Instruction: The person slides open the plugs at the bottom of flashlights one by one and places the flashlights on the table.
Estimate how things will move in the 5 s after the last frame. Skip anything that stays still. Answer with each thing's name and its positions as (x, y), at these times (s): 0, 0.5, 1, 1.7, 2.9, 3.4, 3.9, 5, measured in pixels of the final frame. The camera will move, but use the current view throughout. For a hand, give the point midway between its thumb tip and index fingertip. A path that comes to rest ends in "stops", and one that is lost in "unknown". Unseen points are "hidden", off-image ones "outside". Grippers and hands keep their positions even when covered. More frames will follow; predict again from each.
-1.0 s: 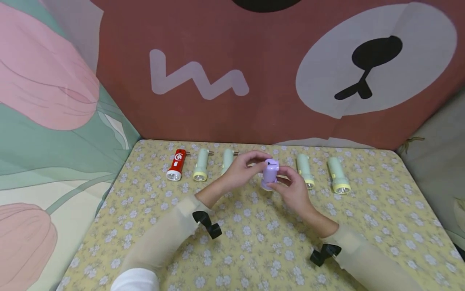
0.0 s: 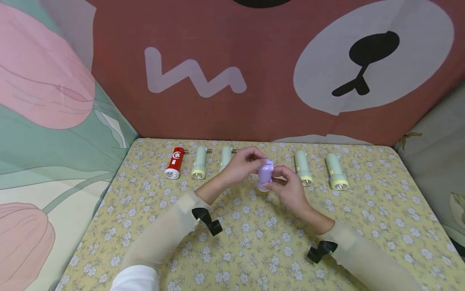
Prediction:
purple flashlight: (265, 175) (264, 175) (263, 177) (263, 178) (267, 172) (266, 171) (266, 170) (264, 166)
left hand: (269, 161) (267, 162) (266, 165) (268, 167) (270, 161) (269, 160) (268, 158) (264, 151)

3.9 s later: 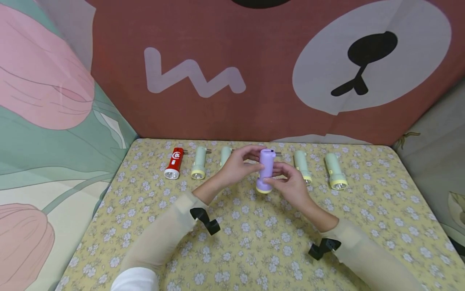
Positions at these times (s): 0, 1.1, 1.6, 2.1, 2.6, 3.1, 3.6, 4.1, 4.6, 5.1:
purple flashlight: (265, 170) (264, 166) (261, 162) (260, 163) (260, 158) (256, 155) (252, 151) (250, 156) (250, 160) (252, 163)
left hand: (267, 158) (264, 151) (259, 148) (258, 148) (257, 145) (254, 143) (251, 140) (249, 145) (249, 149) (252, 153)
right hand: (268, 173) (270, 172) (270, 175) (267, 175) (267, 170) (262, 164) (258, 158) (257, 161) (255, 165) (256, 169)

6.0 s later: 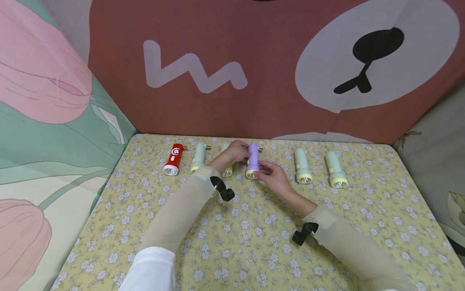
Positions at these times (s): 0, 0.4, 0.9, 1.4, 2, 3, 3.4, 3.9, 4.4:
left hand: (252, 151) (253, 151) (253, 151) (254, 151) (252, 150) (257, 145) (264, 149) (278, 149) (291, 148)
right hand: (258, 167) (258, 166) (258, 167) (258, 167) (259, 167) (264, 170) (276, 173) (293, 172) (307, 167)

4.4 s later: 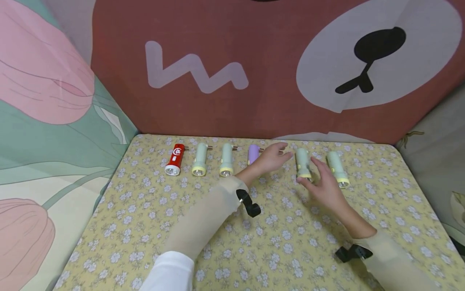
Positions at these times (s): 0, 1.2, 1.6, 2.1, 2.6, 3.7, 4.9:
left hand: (292, 148) (297, 151) (304, 156) (303, 155) (304, 155) (303, 149) (297, 143)

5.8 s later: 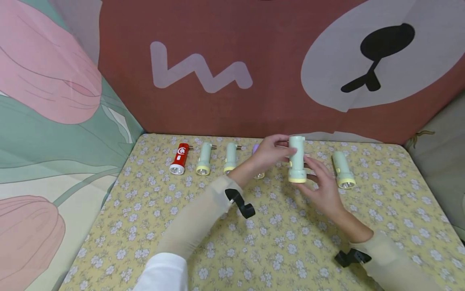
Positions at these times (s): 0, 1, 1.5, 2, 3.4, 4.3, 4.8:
pale green flashlight: (296, 159) (293, 166) (293, 167) (292, 167) (290, 171) stops
left hand: (298, 144) (295, 150) (295, 154) (293, 156) (293, 157) (293, 162) (292, 164)
right hand: (302, 172) (299, 167) (295, 169) (294, 171) (293, 175) stops

